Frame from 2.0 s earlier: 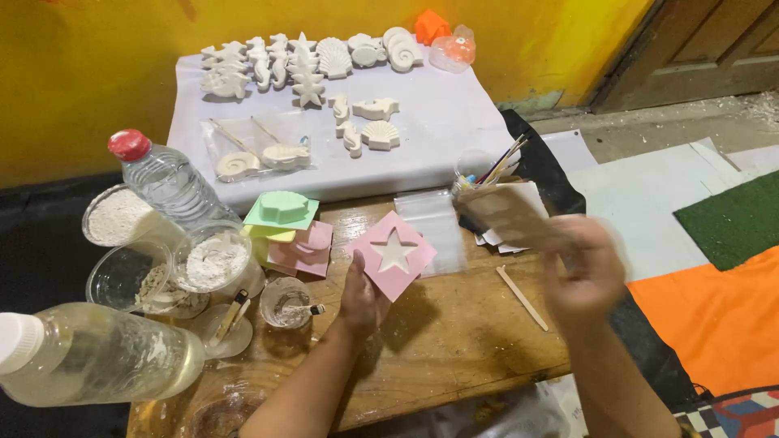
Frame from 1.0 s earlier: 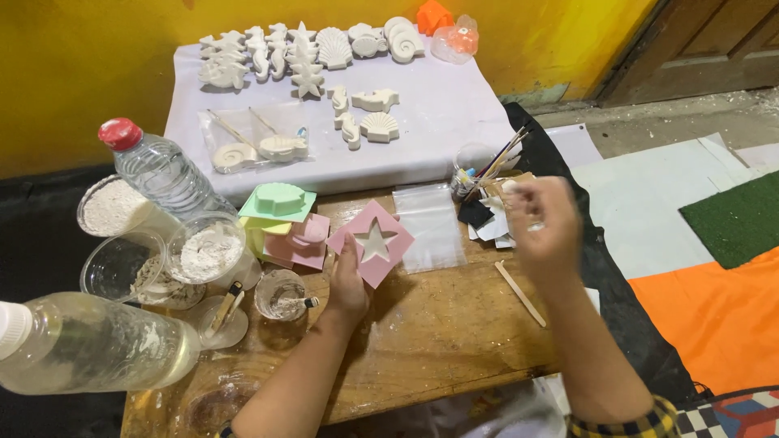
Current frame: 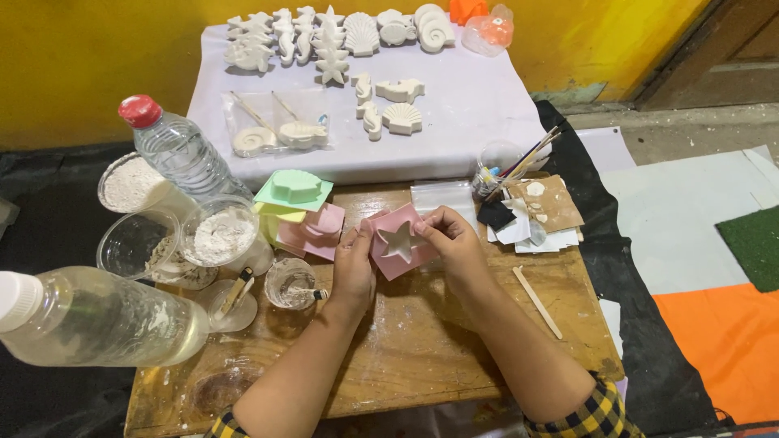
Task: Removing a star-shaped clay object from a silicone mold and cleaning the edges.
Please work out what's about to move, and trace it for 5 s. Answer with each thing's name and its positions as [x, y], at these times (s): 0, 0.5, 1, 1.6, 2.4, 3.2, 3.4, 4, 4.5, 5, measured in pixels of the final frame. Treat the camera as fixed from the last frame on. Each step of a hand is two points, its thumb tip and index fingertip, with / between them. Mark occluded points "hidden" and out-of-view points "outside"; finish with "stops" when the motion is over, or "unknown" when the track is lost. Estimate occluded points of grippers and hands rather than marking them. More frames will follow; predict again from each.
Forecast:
pink silicone star mold: [399, 241] [402, 244] [405, 244] [401, 245] [418, 224] [403, 220] [407, 220] [409, 220] [415, 215] [424, 219]
white plaster starfish: [398, 241] [402, 244] [406, 245] [403, 246] [415, 216] [398, 210] [399, 213] [386, 230] [393, 231] [400, 234]
left hand: [368, 219]/[383, 221] [368, 223]/[383, 224] [368, 223]/[385, 221] [367, 224]/[389, 218] [408, 242]/[385, 203] [375, 222]/[374, 225] [373, 222]/[371, 229] [398, 236]/[383, 216] [393, 232]/[384, 220] [407, 240]/[399, 222]
right hand: [409, 228]/[417, 240] [420, 228]/[430, 235] [426, 228]/[435, 232] [425, 229]/[434, 232] [445, 209]/[446, 214] [425, 219]/[432, 224] [424, 220]/[432, 226] [410, 232]/[423, 231] [414, 231]/[428, 235] [429, 220]/[441, 230]

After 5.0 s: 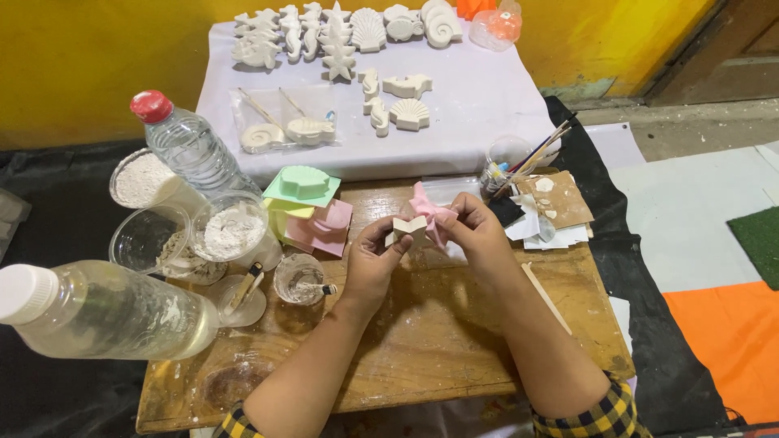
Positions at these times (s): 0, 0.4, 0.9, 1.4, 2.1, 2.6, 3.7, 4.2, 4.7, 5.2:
pink silicone star mold: [432, 215] [450, 190] [415, 202] [441, 190] [457, 192] [440, 205] [443, 206] [438, 213] [441, 218] [455, 175]
white plaster starfish: [408, 230] [412, 215] [397, 226] [408, 223] [407, 224] [395, 216] [411, 228] [403, 219] [404, 221] [389, 214]
left hand: [414, 237]/[406, 218] [403, 231]/[397, 215] [389, 224]/[392, 205] [408, 238]/[395, 209] [407, 240]/[391, 210] [386, 231]/[384, 203] [408, 246]/[399, 207] [395, 234]/[389, 202] [394, 234]/[390, 202] [387, 224]/[374, 199]
right hand: [436, 216]/[448, 225] [444, 211]/[455, 218] [420, 225]/[429, 232] [467, 201]/[471, 202] [455, 198]/[462, 182] [453, 196]/[445, 187] [423, 225]/[438, 188] [428, 214]/[443, 200] [425, 219]/[431, 199] [466, 179]/[464, 144]

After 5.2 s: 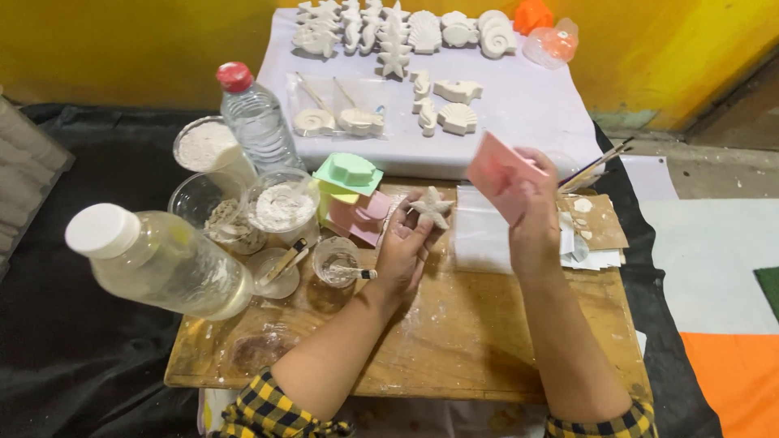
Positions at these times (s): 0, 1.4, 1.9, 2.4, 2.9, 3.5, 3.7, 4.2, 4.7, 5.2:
pink silicone star mold: [503, 178] [355, 160] stops
white plaster starfish: [431, 208] [451, 212] [444, 221] [433, 214] [438, 219] [438, 229] [439, 230] [436, 229] stops
green sandpaper piece: hidden hidden hidden hidden [559, 216] [498, 214] [508, 221] [543, 228] [528, 215] [528, 215]
small gray sandpaper scrap: [581, 248] [581, 248] [581, 248] [581, 248] [581, 248] [581, 248] [581, 248] [582, 243] [584, 238] [579, 231]
left hand: [429, 218]/[418, 192] [449, 230]/[433, 195] [429, 222]/[435, 205] [438, 233]/[421, 193] [440, 242]/[416, 194] [440, 238]/[436, 214] [432, 230]/[428, 209] [438, 230]/[434, 215] [428, 224]/[426, 211] [431, 224]/[427, 212]
right hand: [523, 182]/[524, 147] [452, 228]/[452, 207] [445, 245]/[452, 220] [538, 234]/[556, 218] [538, 234]/[544, 234] [496, 224]/[499, 213] [495, 224]/[492, 210] [518, 238]/[521, 228] [584, 249]/[596, 238] [576, 236]/[578, 228]

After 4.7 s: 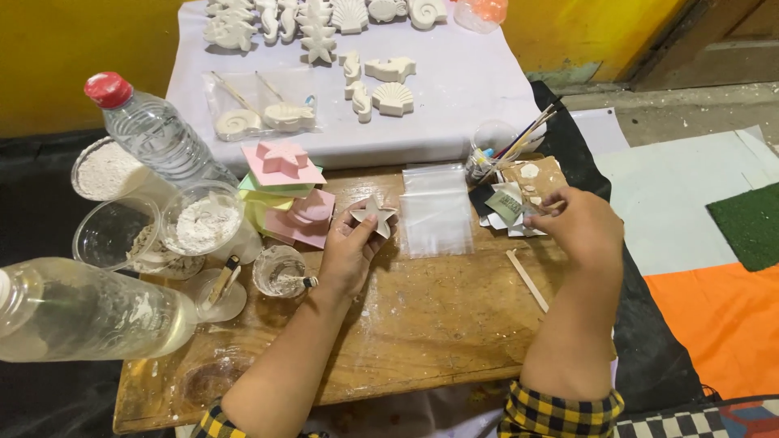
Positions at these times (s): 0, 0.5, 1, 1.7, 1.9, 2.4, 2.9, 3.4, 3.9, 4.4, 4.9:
white plaster starfish: [374, 217] [378, 219] [386, 222] [386, 229] [389, 231] [393, 233] [395, 234] [393, 233] [396, 237] [388, 230] [381, 227]
small gray sandpaper scrap: [533, 211] [519, 207] [408, 219] [400, 230] [397, 231] [402, 231] [411, 240] [410, 236] [407, 238] [404, 236] [393, 237]
left hand: [372, 219]/[370, 205] [375, 219]/[371, 206] [387, 223]/[379, 204] [394, 235]/[389, 209] [392, 237]/[391, 210] [395, 241]/[396, 211] [393, 236]/[394, 207] [393, 237]/[391, 204] [400, 239]/[399, 207] [385, 228]/[385, 197] [382, 232]/[380, 203]
right hand: [535, 222]/[546, 208] [518, 213]/[519, 204] [418, 213]/[416, 209] [405, 227]/[409, 223] [402, 229]/[410, 225] [407, 228]/[415, 226] [414, 242]/[421, 240] [416, 240]/[423, 237] [414, 236]/[420, 233] [411, 239]/[420, 236] [401, 233]/[408, 231]

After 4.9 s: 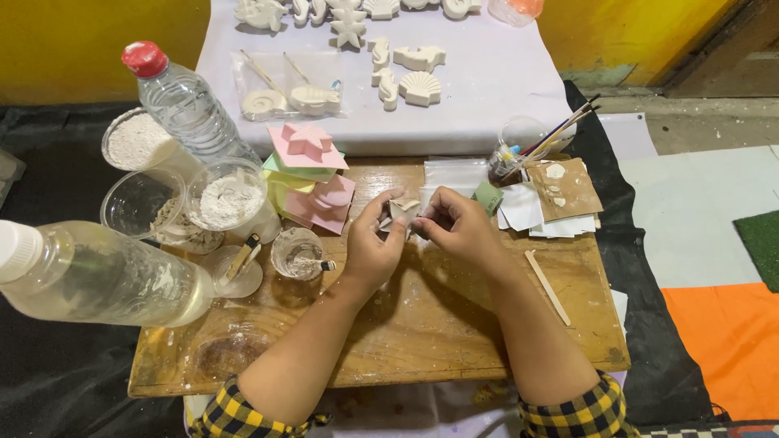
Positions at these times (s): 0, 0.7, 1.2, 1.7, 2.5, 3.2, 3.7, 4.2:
small gray sandpaper scrap: [414, 226] [413, 225] [413, 223] [434, 207] [417, 224] [418, 223] [419, 231] [417, 224]
left hand: [402, 220]/[402, 191] [396, 216]/[393, 188] [400, 218]/[401, 193] [385, 216]/[383, 186] [402, 215]/[404, 195] stops
right hand: [421, 223]/[428, 221] [416, 226]/[427, 223] [415, 222]/[426, 221] [434, 208]/[438, 190] [418, 221]/[431, 220] [421, 223]/[434, 219] [419, 229]/[430, 224] [420, 222]/[431, 219]

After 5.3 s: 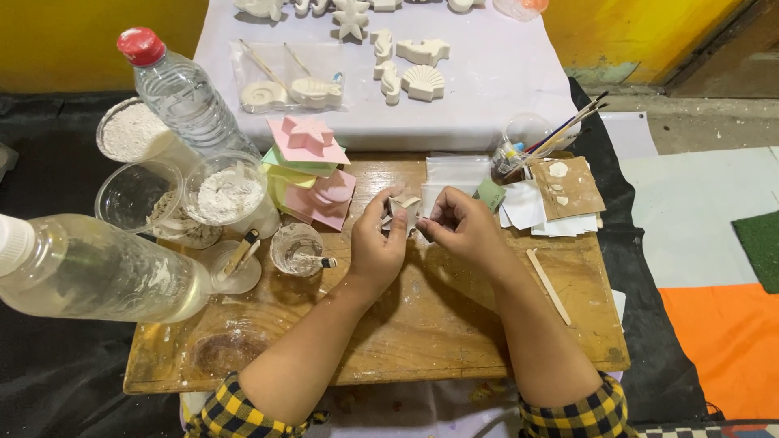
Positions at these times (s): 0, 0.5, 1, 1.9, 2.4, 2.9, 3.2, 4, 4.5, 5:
small gray sandpaper scrap: [421, 227] [420, 225] [421, 208] [415, 227] [416, 223] [415, 217] stops
left hand: [402, 208]/[399, 186] [406, 212]/[405, 189] [399, 209]/[390, 193] stops
right hand: [422, 225]/[433, 222] [421, 222]/[432, 219] [425, 217]/[434, 212] [413, 227]/[435, 221] [415, 225]/[428, 216] [417, 213]/[437, 209] [420, 210]/[439, 206] [419, 212]/[437, 210] [415, 212]/[437, 207] [423, 206]/[444, 206]

